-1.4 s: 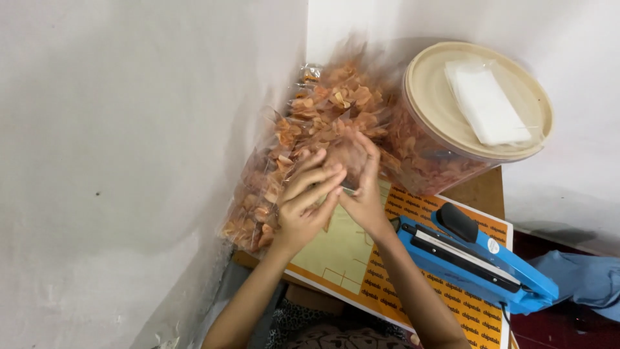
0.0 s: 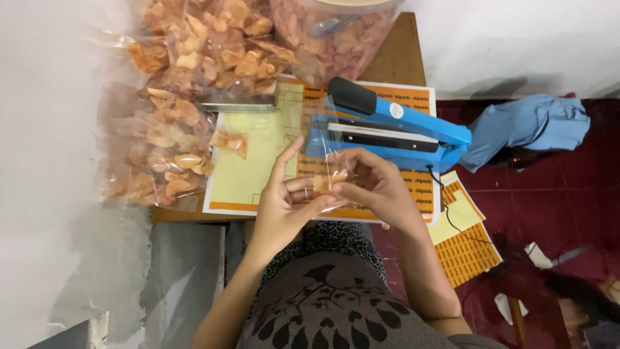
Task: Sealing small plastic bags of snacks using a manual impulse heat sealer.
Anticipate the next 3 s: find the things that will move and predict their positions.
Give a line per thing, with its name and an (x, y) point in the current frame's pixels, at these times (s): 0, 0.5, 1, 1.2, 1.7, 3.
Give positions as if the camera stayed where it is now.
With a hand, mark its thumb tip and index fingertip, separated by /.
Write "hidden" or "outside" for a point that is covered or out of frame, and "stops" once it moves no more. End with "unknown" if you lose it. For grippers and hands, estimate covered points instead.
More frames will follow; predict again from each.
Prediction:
small clear plastic bag of chips: (328, 174) (346, 177) (371, 169) (376, 168) (386, 161) (387, 155)
left hand: (335, 201)/(300, 139) (346, 189)/(338, 154) (360, 161)/(363, 144) (357, 154)/(363, 141) (386, 173)/(382, 136) (383, 167)/(381, 136)
right hand: (327, 190)/(330, 170) (356, 170)/(352, 177) (383, 159)/(379, 171) (391, 156)/(386, 168) (402, 146)/(396, 160) (387, 155)/(379, 143)

